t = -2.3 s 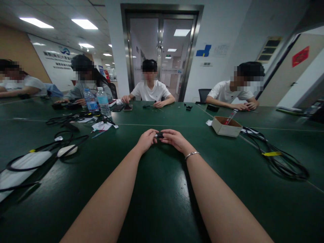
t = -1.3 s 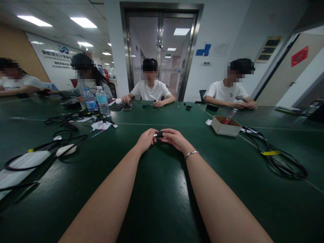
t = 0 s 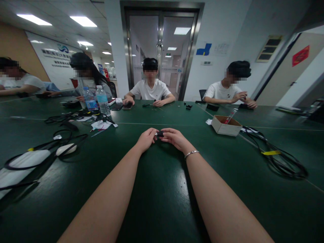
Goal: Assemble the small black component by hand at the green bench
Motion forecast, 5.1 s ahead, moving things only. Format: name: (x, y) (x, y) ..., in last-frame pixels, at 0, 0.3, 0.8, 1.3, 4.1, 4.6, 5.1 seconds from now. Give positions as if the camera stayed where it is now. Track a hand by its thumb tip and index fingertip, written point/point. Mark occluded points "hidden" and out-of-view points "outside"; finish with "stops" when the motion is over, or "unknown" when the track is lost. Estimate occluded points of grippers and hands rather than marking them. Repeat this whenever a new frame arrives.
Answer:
left hand: (155, 131)/(159, 132) (155, 131)/(158, 132) (157, 132)/(158, 132) (155, 132)/(157, 131) (158, 136)/(157, 134) (158, 136)/(157, 135) (164, 134)/(163, 135)

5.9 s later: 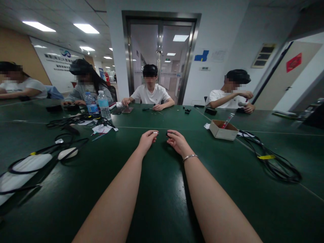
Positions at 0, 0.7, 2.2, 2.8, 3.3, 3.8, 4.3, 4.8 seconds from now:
small black component: (168, 135) (161, 136) (161, 137) (161, 137) (161, 137) (162, 137) (161, 137) (156, 136)
left hand: (157, 133)/(158, 132) (157, 133)/(157, 139) (156, 132)/(155, 144) (156, 132)/(155, 143) (157, 133)/(157, 142) (158, 134)/(158, 141) (157, 134)/(155, 139) (149, 128)/(151, 139)
right hand: (167, 134)/(169, 131) (163, 137)/(163, 132) (163, 138)/(163, 133) (163, 138)/(163, 133) (163, 136)/(163, 134) (163, 135)/(165, 135) (162, 136)/(163, 135) (158, 137)/(159, 133)

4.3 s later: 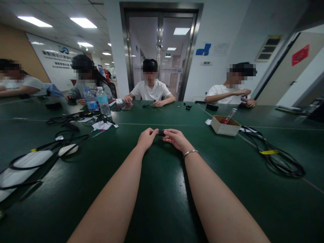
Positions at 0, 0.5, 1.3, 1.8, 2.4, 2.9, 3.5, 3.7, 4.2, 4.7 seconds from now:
small black component: (161, 133) (157, 132) (157, 132) (156, 130) (155, 130) (160, 134) stops
left hand: (158, 130)/(155, 135) (149, 124)/(152, 135) (150, 126)/(152, 137) (148, 127)/(150, 136) (149, 125)/(148, 135) (156, 130)/(154, 138) stops
right hand: (163, 132)/(164, 131) (159, 133)/(159, 128) (159, 134)/(159, 129) (157, 134)/(157, 127) (158, 133)/(156, 127) (162, 134)/(163, 131) stops

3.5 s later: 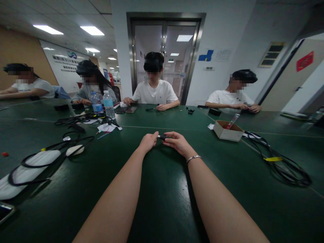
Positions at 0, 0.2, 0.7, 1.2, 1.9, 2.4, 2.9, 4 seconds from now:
left hand: (158, 132)/(155, 143) (158, 131)/(155, 143) (158, 131)/(156, 143) (158, 132)/(156, 143) (159, 134)/(157, 141) (159, 133)/(158, 140) (160, 134)/(159, 136) (159, 134)/(159, 136)

